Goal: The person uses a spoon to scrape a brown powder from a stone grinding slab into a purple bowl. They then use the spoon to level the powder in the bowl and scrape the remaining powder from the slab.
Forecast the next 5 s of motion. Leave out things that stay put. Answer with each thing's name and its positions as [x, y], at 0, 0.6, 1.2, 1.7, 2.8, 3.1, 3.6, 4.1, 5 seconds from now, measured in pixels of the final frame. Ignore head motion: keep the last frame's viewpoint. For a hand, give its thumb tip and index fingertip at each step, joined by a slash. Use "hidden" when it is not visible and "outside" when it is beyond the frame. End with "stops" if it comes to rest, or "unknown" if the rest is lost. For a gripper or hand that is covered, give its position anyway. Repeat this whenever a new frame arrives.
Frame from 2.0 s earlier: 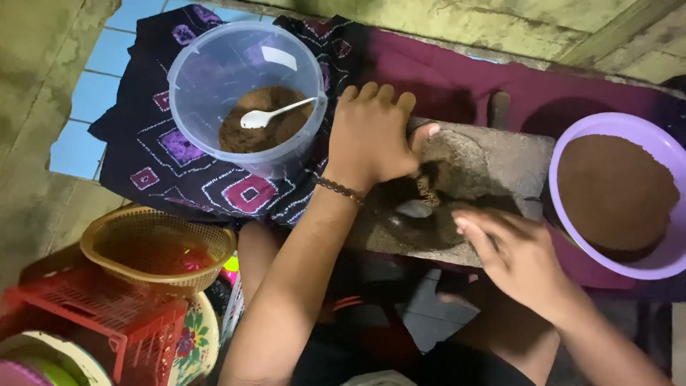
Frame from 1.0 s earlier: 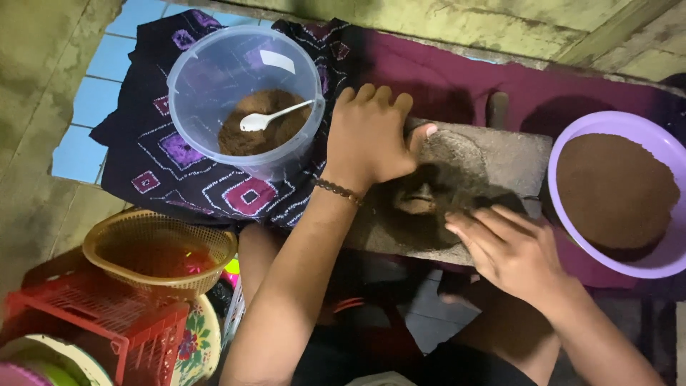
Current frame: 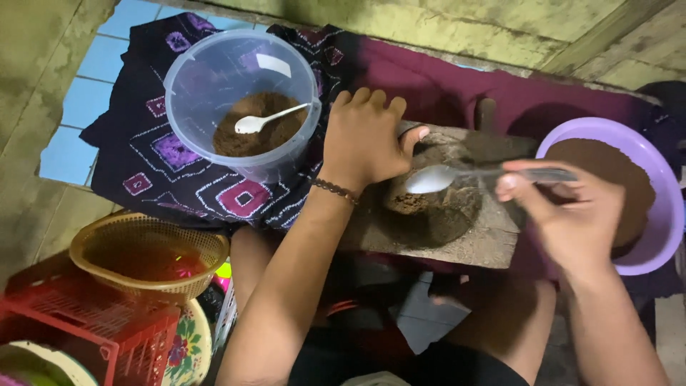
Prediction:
metal spoon: [480, 174] [466, 205] [476, 192] [485, 203] [462, 192] [473, 212] [468, 237] [446, 227] [496, 165]
right hand: [501, 175]/[508, 166] [478, 235]/[464, 218] [485, 224]/[479, 211] [498, 210]/[496, 207] [471, 190]/[459, 195] [490, 209]/[481, 215] [500, 254]/[480, 249] [446, 270]/[445, 249] [522, 156]/[528, 154]

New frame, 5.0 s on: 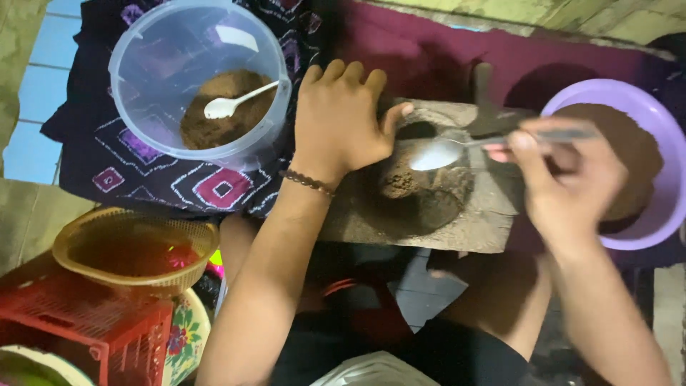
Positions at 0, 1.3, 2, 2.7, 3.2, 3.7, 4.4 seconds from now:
metal spoon: [488, 142] [456, 121] [451, 143] [446, 149] [447, 152] [443, 156] [444, 157]
stone grinding slab: [424, 176] [417, 154] [411, 153] [405, 147] [402, 151] stops
left hand: [409, 104]/[371, 98] [446, 125]/[474, 119] [448, 158]/[458, 154] [448, 163]/[427, 156] [443, 164]/[434, 157] [442, 167]/[442, 154] [444, 170]/[431, 165]
right hand: [517, 131]/[523, 128] [496, 79]/[512, 70] [474, 95]/[476, 81] [474, 90]/[476, 87] [476, 88]/[483, 95] stops

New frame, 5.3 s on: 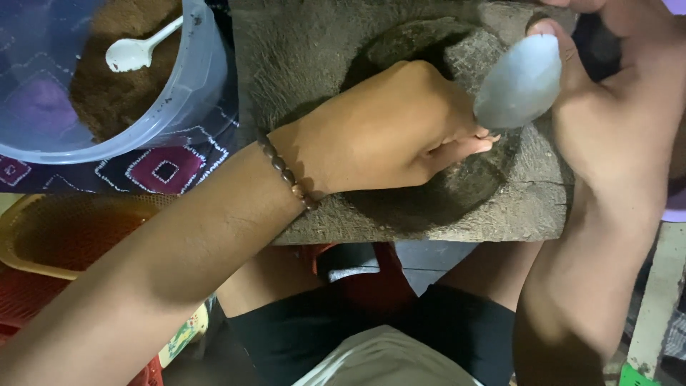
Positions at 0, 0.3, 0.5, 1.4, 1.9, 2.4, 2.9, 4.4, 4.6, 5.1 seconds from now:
metal spoon: [482, 122] [480, 125] [481, 124] [472, 122] [470, 128] [474, 126] [476, 126] [485, 119] [481, 115] [488, 109]
left hand: [485, 150]/[453, 149] [476, 149]/[454, 148] [479, 148]/[453, 143] [468, 142]/[460, 132] [468, 151]/[438, 148] [472, 150]/[447, 150] [475, 148]/[462, 149] [486, 145]/[468, 148] [482, 142]/[457, 147] [490, 144]/[457, 148]
right hand: [544, 10]/[547, 9] [540, 12]/[542, 7] [542, 10]/[543, 7] [537, 16]/[547, 2] [530, 14]/[544, 2] [537, 13]/[544, 0] [535, 12]/outside [540, 22]/[544, 0] stops

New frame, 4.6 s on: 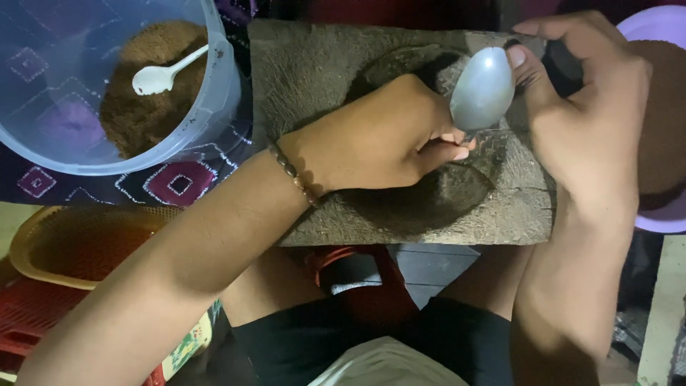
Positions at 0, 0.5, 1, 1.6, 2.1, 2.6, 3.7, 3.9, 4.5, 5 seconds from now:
metal spoon: [469, 131] [475, 126] [481, 123] [473, 131] [470, 132] [472, 127] [467, 122] [467, 123] [471, 122] [471, 129]
left hand: [471, 155]/[450, 160] [478, 155]/[450, 160] [485, 157]/[473, 157] [475, 154]/[454, 158] [469, 154]/[448, 160] [470, 152]/[446, 157] [467, 140]/[444, 137] [461, 140]/[440, 140] [468, 142]/[447, 140] [465, 149]/[459, 143]

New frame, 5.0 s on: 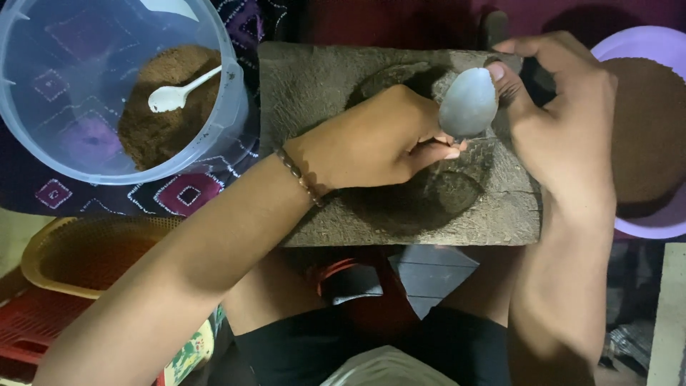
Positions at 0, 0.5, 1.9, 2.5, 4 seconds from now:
metal spoon: [458, 137] [455, 140] [438, 107] [461, 59] [674, 122]
stone grinding slab: [401, 147] [400, 147] [400, 146] [405, 138] [411, 130]
left hand: [452, 156]/[447, 151] [454, 159]/[454, 158] [408, 133]/[418, 128] [441, 96]/[440, 86] [425, 76]/[412, 26]
right hand: [493, 62]/[497, 49] [491, 61]/[495, 50] [492, 61]/[494, 47] [492, 57]/[501, 44] outside/[630, 105]

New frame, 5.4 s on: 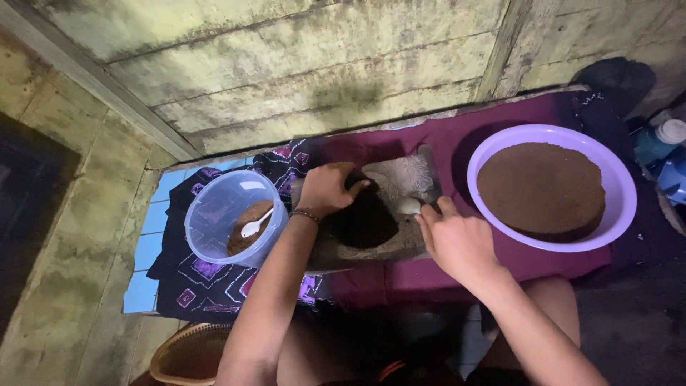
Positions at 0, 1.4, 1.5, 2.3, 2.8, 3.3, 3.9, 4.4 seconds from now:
metal spoon: [427, 212] [405, 215] [406, 216] [401, 214] [407, 208] [381, 182] [370, 179] [377, 171]
stone grinding slab: [370, 212] [366, 213] [366, 213] [367, 214] [364, 223] [356, 225] [355, 221] [357, 215]
left hand: [366, 184]/[351, 178] [361, 192]/[353, 180] [360, 192]/[353, 180] [364, 192]/[358, 182] [342, 190]/[333, 191] [326, 218]/[317, 226] [320, 223]/[314, 235] [322, 214]/[317, 224]
right hand: [423, 224]/[426, 217] [405, 253]/[413, 235] [401, 258]/[395, 229] [401, 256]/[400, 239] [427, 241]/[416, 226] [416, 199]/[397, 194] [404, 182]/[378, 187] [423, 175]/[377, 175]

